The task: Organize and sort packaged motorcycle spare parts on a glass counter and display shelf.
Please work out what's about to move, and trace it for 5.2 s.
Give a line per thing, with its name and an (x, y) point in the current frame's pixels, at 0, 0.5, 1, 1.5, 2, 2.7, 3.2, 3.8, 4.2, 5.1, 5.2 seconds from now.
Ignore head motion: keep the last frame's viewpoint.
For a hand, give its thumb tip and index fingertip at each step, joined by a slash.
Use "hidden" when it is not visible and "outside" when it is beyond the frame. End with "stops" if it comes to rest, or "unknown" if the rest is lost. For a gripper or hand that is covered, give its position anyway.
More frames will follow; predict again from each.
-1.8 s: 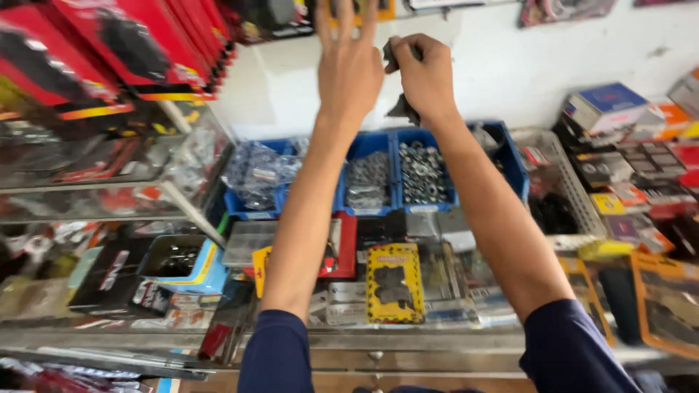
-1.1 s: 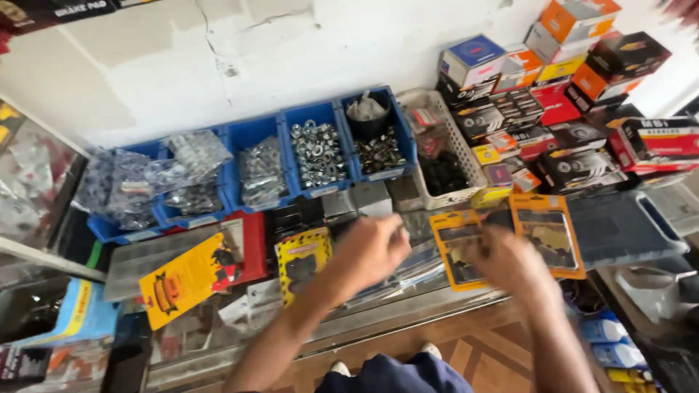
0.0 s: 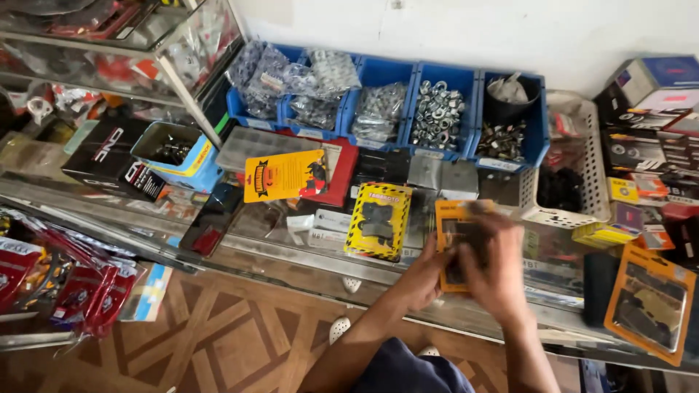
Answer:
dark grey wiping cloth: (470, 237) (438, 220) (451, 202) (477, 270) (517, 268) (498, 273) (458, 243) (529, 256) (483, 202) (444, 238) (442, 257)
orange Kawazono brake pad pack: (464, 245) (456, 221) (471, 230) (467, 213) (498, 227) (472, 239) (487, 252) (490, 246) (460, 225) (421, 205) (427, 193)
left hand: (453, 252)/(454, 233) (440, 236)/(449, 216) (449, 232)/(462, 225) (442, 225)/(463, 217) (469, 246)/(482, 230) (459, 262)/(460, 232) (453, 256)/(469, 239) (476, 253)/(460, 210) (460, 257)/(478, 221) (421, 213)/(445, 197) (447, 212)/(429, 166)
right hand: (470, 253)/(485, 221) (451, 258)/(452, 225) (453, 237)/(451, 208) (493, 290)/(487, 259) (526, 271)/(514, 273) (508, 279)/(525, 248) (456, 255)/(459, 222) (509, 269)/(506, 249) (472, 263)/(479, 201) (436, 276)/(440, 242) (448, 275)/(445, 242)

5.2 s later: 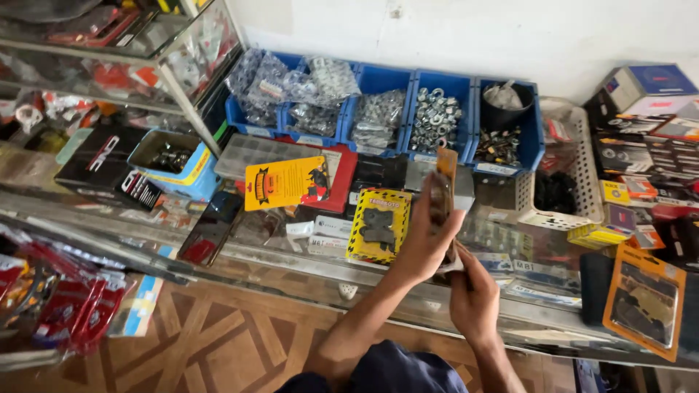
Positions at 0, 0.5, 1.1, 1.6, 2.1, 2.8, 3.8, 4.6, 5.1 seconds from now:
dark grey wiping cloth: (452, 262) (500, 153) outside outside outside (511, 83) (632, 317) (494, 254) (508, 231)
orange Kawazono brake pad pack: (443, 199) (473, 86) outside outside hidden hidden hidden hidden hidden
orange Kawazono brake pad pack: (644, 300) (644, 300) (644, 300) (644, 300) (644, 300) (644, 300) (644, 288) (458, 263) (467, 264)
left hand: (460, 217)/(438, 174) (471, 126)/(446, 51) outside outside outside outside (546, 303)/(549, 286) (441, 267)/(449, 263) (466, 291)/(475, 273)
right hand: (458, 280)/(454, 248) (489, 153)/(492, 138) outside outside outside (533, 46)/(517, 57) (587, 314)/(654, 308) (457, 301)/(478, 251) (485, 286)/(491, 228)

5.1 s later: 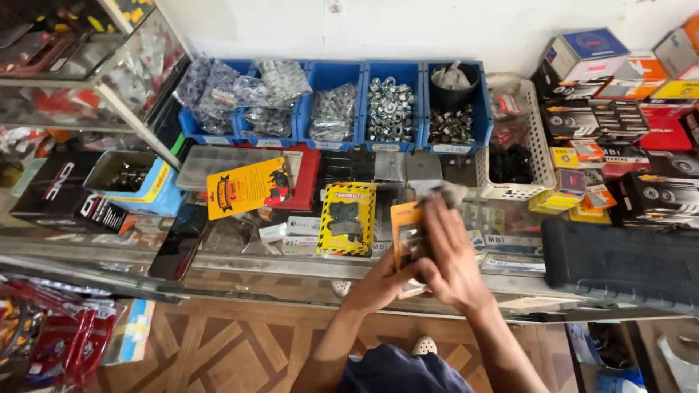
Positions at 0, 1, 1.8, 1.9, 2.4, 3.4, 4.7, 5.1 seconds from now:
dark grey wiping cloth: (437, 205) (412, 225) (359, 219) (339, 224) (314, 254) (386, 228) (322, 240) (337, 282)
orange Kawazono brake pad pack: (413, 242) (369, 209) (355, 251) (336, 253) (319, 247) (348, 239) (341, 233) (300, 241)
left hand: (416, 269)/(425, 249) (365, 229)/(377, 205) (341, 251)/(354, 248) (325, 256)/(345, 255) (294, 259)/(311, 238) (339, 249)/(322, 229) (319, 257)/(345, 225) (272, 252)/(308, 215)
right hand: (419, 262)/(423, 205) (401, 294)/(399, 241) (346, 296)/(338, 234) (342, 292)/(324, 244) (334, 272)/(314, 246) (387, 252)/(383, 233) (348, 306)/(324, 251) (364, 313)/(344, 309)

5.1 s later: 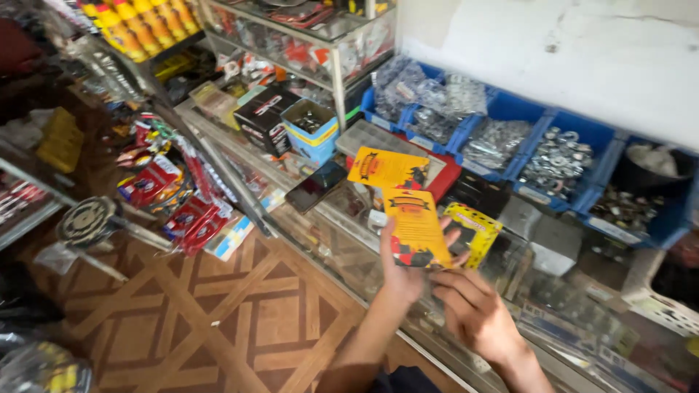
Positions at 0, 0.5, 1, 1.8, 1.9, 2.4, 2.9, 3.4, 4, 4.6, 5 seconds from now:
dark grey wiping cloth: (437, 273) (434, 250) (431, 226) (607, 165) (619, 100) outside hidden hidden (494, 223) (503, 233) (500, 233)
orange Kawazono brake pad pack: (416, 227) (411, 240) (431, 232) (569, 95) (581, 28) outside outside hidden hidden hidden hidden
stack of yellow Yamakoto brake pad packs: (467, 236) (467, 236) (467, 236) (467, 236) (467, 236) (467, 236) (467, 236) (467, 236) (447, 225) stops
left hand: (391, 222)/(434, 211) (388, 230)/(424, 214) (408, 236)/(444, 228) (569, 156)/(539, 60) (573, 97)/outside outside outside (506, 68)/(511, 29) (437, 236)/(425, 214) (442, 233)/(433, 219) (441, 235)/(428, 221)
right hand: (445, 312)/(432, 297) (232, 296)/(263, 324) (414, 282)/(422, 238) (592, 151)/(593, 137) (601, 87)/(620, 55) outside outside (569, 15)/outside (435, 265)/(463, 214) (446, 249)/(482, 228) (453, 233)/(479, 239)

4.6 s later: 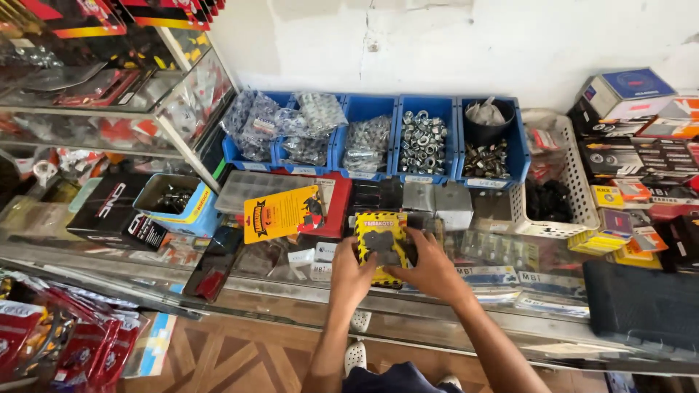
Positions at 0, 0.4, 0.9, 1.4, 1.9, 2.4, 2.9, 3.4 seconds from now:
dark grey wiping cloth: (426, 227) (424, 229) (418, 234) (420, 235) (428, 241) (428, 249) (427, 249) (423, 240)
stack of yellow Yamakoto brake pad packs: (382, 247) (381, 246) (379, 248) (381, 244) (396, 229) (396, 237) (398, 239) (390, 233)
left hand: (375, 253)/(360, 241) (375, 253)/(358, 244) (369, 245)/(357, 244) (377, 249)/(363, 232) (389, 248)/(378, 222) (381, 254)/(374, 228) (386, 260)/(376, 230) (376, 246)/(376, 225)
right hand: (386, 268)/(406, 228) (385, 251)/(409, 241) (388, 253)/(410, 238) (384, 251)/(410, 232) (403, 251)/(417, 220) (400, 262)/(422, 228) (402, 249)/(411, 228) (402, 234)/(403, 236)

